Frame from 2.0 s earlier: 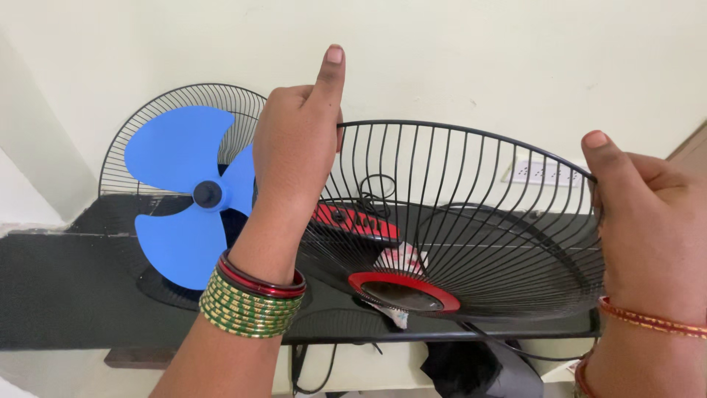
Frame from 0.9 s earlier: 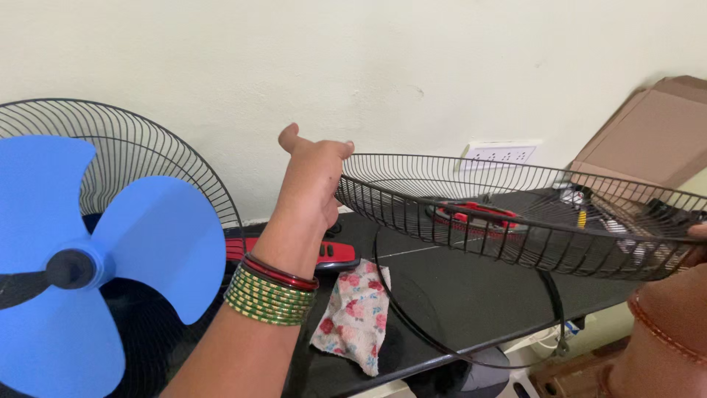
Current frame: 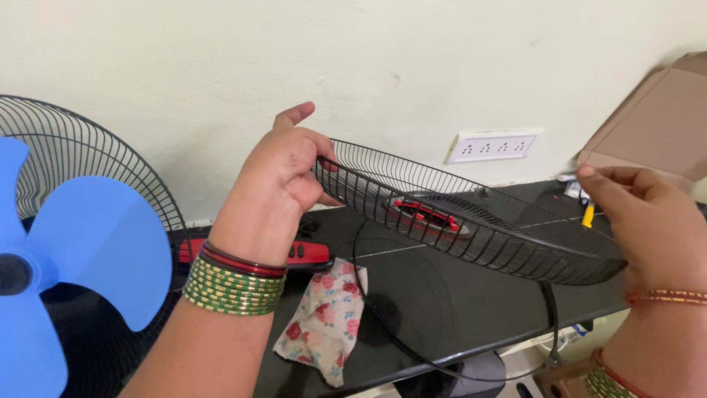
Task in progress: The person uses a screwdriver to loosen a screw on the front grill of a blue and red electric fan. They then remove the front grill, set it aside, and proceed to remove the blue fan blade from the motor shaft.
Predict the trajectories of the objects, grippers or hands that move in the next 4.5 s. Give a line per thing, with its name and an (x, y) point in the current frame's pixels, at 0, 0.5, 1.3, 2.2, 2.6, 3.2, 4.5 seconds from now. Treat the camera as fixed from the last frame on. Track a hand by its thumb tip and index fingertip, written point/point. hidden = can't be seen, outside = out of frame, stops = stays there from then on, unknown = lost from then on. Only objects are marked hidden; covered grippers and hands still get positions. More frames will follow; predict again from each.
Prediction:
black wire fan grill with red center: (431, 218) (477, 250) (479, 269) (430, 253) (415, 255) (424, 259) (557, 339)
left hand: (329, 156)/(311, 107) (323, 177)/(327, 111) (334, 206)/(311, 167) (350, 240)/(307, 241) (348, 252)/(313, 256) (351, 275)/(325, 272) (374, 206)/(329, 166)
right hand: (586, 169)/(592, 175) (537, 219)/(555, 218) (537, 233)/(560, 234) (517, 223)/(533, 227) (495, 227)/(520, 229) (493, 223)/(527, 223) (424, 188)/(453, 168)

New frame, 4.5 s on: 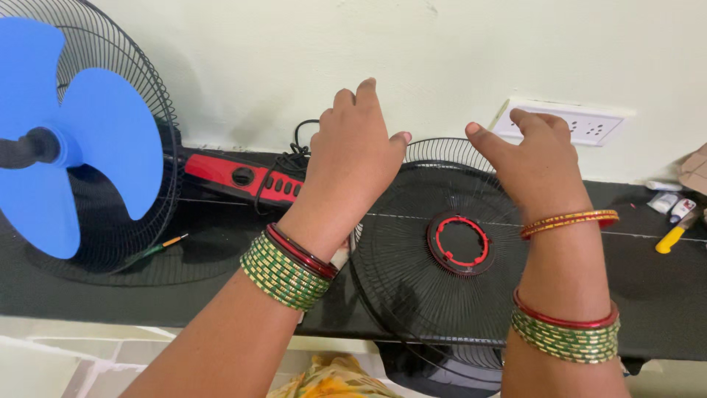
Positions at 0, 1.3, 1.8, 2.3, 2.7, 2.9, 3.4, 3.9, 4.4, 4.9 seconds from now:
left hand: (404, 139)/(363, 82) outside unknown
right hand: (472, 132)/(518, 118) outside unknown

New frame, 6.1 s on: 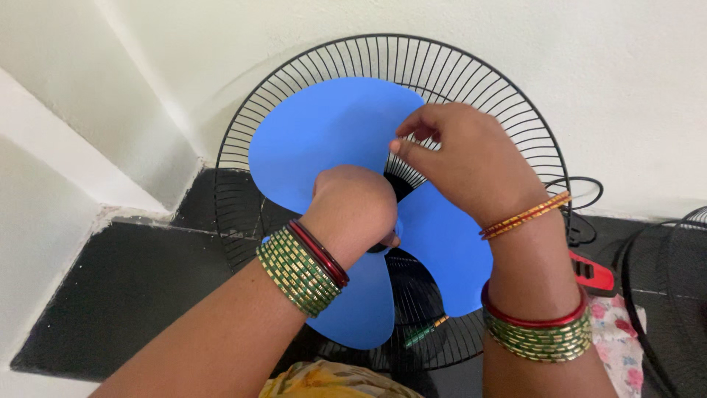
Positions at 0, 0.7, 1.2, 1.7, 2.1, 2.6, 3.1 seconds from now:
blue three-wing fan blade: (381, 227) (379, 229) (379, 217) (387, 215) (388, 213) (389, 212) (392, 207)
black blade lock knob: (378, 243) (373, 242) (374, 234) (379, 229) (383, 233) (388, 238) hidden
left hand: (393, 247)/(368, 220) (385, 248)/(373, 216) (394, 239)/(352, 231) (399, 229)/(364, 224) (383, 222)/(381, 214) (390, 233)/(381, 207) (401, 200)/(400, 187)
right hand: (398, 147)/(409, 133) (402, 214)/(395, 194) (405, 215)/(405, 199) (407, 210)/(412, 193) (409, 198)/(410, 190) (410, 202)/(413, 193) (420, 188)/(420, 185)

